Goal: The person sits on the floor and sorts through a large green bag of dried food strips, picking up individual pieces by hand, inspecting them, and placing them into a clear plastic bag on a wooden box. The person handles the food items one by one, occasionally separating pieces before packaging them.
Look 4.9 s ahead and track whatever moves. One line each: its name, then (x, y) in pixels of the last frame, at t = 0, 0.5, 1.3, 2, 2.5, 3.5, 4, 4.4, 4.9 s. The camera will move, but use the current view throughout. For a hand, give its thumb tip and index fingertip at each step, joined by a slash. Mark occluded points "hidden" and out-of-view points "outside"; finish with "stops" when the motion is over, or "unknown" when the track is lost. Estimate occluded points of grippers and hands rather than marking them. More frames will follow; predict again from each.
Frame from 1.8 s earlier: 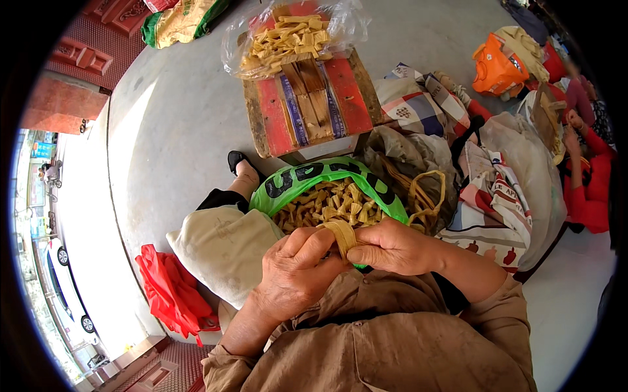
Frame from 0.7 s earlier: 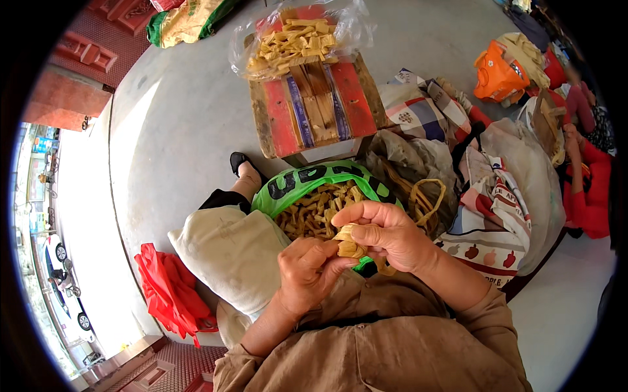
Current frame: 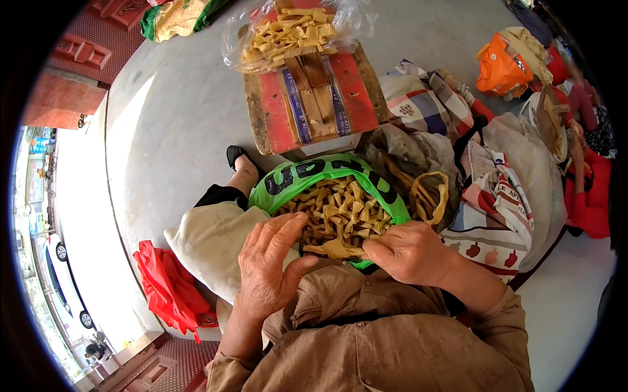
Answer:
long yellow tofu skin strip: (339, 250) (350, 259) (364, 181) (282, 237) (354, 237) (352, 234) (340, 260) (364, 230) (356, 245)
left hand: (318, 255)/(311, 227) (319, 261)/(321, 253) (285, 183)/(281, 167) (294, 305)/(303, 277) (343, 265)/(349, 258) (346, 252)/(340, 247) (293, 253)/(296, 256) (291, 228)/(293, 220) (326, 255)/(329, 242)
right hand: (371, 255)/(378, 253) (375, 259)/(382, 253) (379, 171)/(368, 156) (340, 251)/(337, 243) (368, 240)/(362, 242) (347, 243)/(334, 214) (376, 276)/(382, 267) (392, 239)/(395, 232) (384, 244)/(390, 237)

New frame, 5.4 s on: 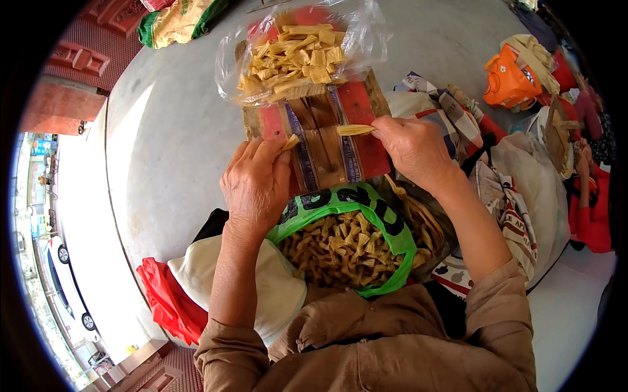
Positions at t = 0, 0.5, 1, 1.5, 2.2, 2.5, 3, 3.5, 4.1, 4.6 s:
long yellow tofu skin strip: (357, 129) (342, 280) (337, 291) (370, 297) (366, 282) (361, 288) (357, 280) (365, 319) (329, 134) (338, 262)
left hand: (285, 159)/(282, 146) (331, 281)/(348, 291) (348, 336)/(348, 323) (352, 313)/(358, 308) (359, 301)/(357, 296) (358, 294)/(352, 290) (313, 279)/(311, 266) (337, 321)/(334, 315) (290, 150)/(293, 143) (321, 252)/(336, 248)
right hand: (378, 136)/(378, 127) (363, 255)/(342, 252) (360, 313)/(348, 309) (387, 307)/(374, 304) (368, 286)/(364, 269) (358, 286)/(352, 270) (380, 286)/(390, 284) (389, 318)/(397, 313) (365, 135)/(372, 132) (368, 239)/(347, 234)

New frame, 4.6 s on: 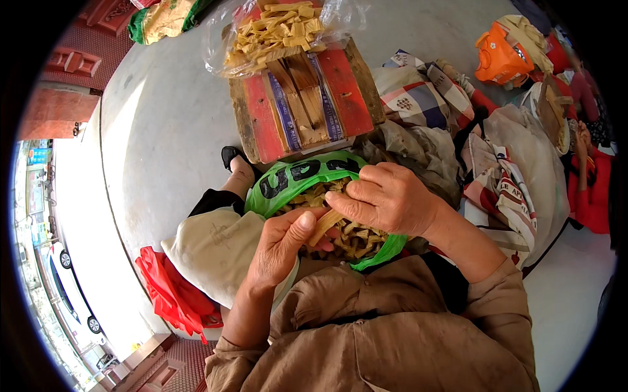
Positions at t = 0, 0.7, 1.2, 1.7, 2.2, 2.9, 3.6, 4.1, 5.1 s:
long yellow tofu skin strip: (326, 223) (274, 285) (349, 250) (347, 244) (342, 242) (338, 247) (356, 268) (341, 199) (354, 267)
left hand: (307, 212)/(324, 211) (193, 362)/(234, 368) (339, 278)/(345, 270) (314, 254)/(312, 248) (345, 257)/(341, 256) (272, 227)/(295, 237) (344, 277)/(345, 249) (308, 215)/(310, 197) (330, 278)/(341, 294)
right hand: (357, 201)/(334, 193) (337, 246)/(330, 225) (347, 274)/(339, 267) (353, 258)/(348, 249) (345, 248)/(330, 213) (362, 257)/(366, 246) (369, 270)/(378, 267) (373, 207)/(380, 198) (375, 239)/(370, 232)

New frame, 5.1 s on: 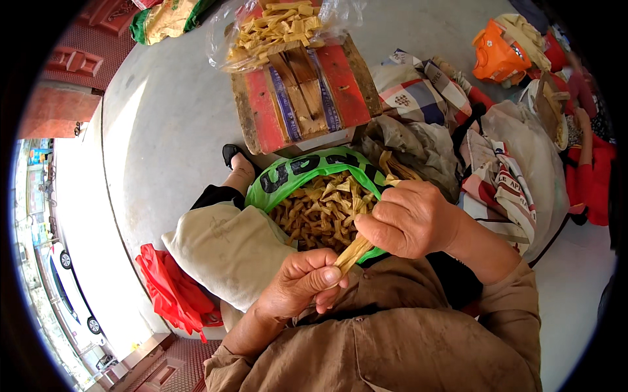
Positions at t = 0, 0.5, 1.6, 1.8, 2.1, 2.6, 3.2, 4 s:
long yellow tofu skin strip: (352, 253) (316, 257) (351, 236) (344, 236) (348, 243) (342, 238) (357, 280) (367, 113)
left hand: (328, 264)/(340, 281) (334, 308)/(337, 287) (322, 249)/(324, 240) (339, 259)/(335, 251) (348, 256)/(341, 251) (303, 229)/(308, 238) (329, 282)/(332, 271) (271, 167)/(268, 151)
right hand: (373, 226)/(367, 218) (345, 275)/(338, 276) (356, 241)/(348, 229) (349, 240)/(337, 227) (343, 236)/(330, 227) (365, 246)/(371, 234) (377, 280)/(391, 271) (380, 123)/(383, 117)

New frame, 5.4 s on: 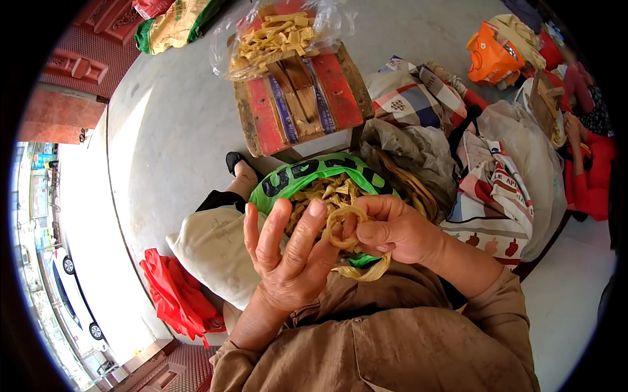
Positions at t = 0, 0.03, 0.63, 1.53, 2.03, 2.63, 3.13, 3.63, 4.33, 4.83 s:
long yellow tofu skin strip: (346, 230) (347, 235) (348, 232) (347, 246) (329, 162) (362, 138) (315, 230) (338, 231) (338, 218) (339, 229)
left hand: (333, 243)/(339, 231) (331, 239)/(336, 227) (349, 242)/(337, 233) (330, 256)/(337, 234) (297, 176)/(301, 167) (288, 166)/(275, 147) (233, 266)/(256, 269) (329, 259)/(339, 246) (311, 233)/(309, 224) (346, 245)/(333, 237)
right hand: (354, 230)/(341, 235) (355, 231)/(341, 235) (347, 229)/(327, 191) (363, 247)/(362, 241) (362, 155)/(358, 142) (382, 137)/(369, 124) (373, 191)/(371, 179) (347, 237)/(339, 248) (344, 232)/(343, 222) (342, 230)/(327, 203)

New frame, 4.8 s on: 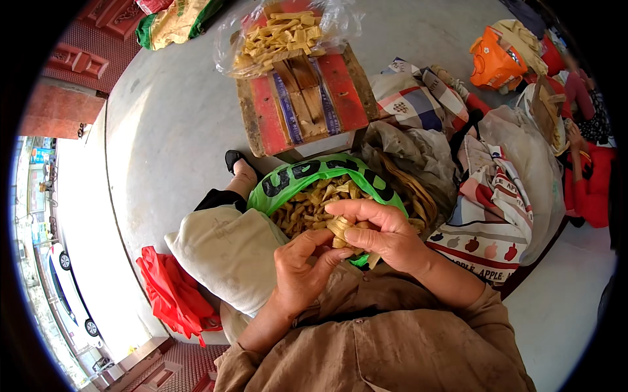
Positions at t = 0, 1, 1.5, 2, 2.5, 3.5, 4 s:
long yellow tofu skin strip: (342, 231) (347, 241) (362, 296) (368, 187) (346, 231) (347, 244) (352, 227)
left hand: (349, 247)/(336, 239) (329, 251)/(328, 224) (336, 297)/(339, 287) (299, 231)/(296, 203) (329, 245)/(337, 250) (335, 275)/(343, 264) (343, 254)/(346, 249)
right hand: (346, 232)/(330, 205) (380, 249)/(369, 238) (387, 295)/(390, 291) (376, 221)/(365, 220) (376, 225)/(366, 219) (349, 257)/(338, 264) (352, 240)/(347, 244)

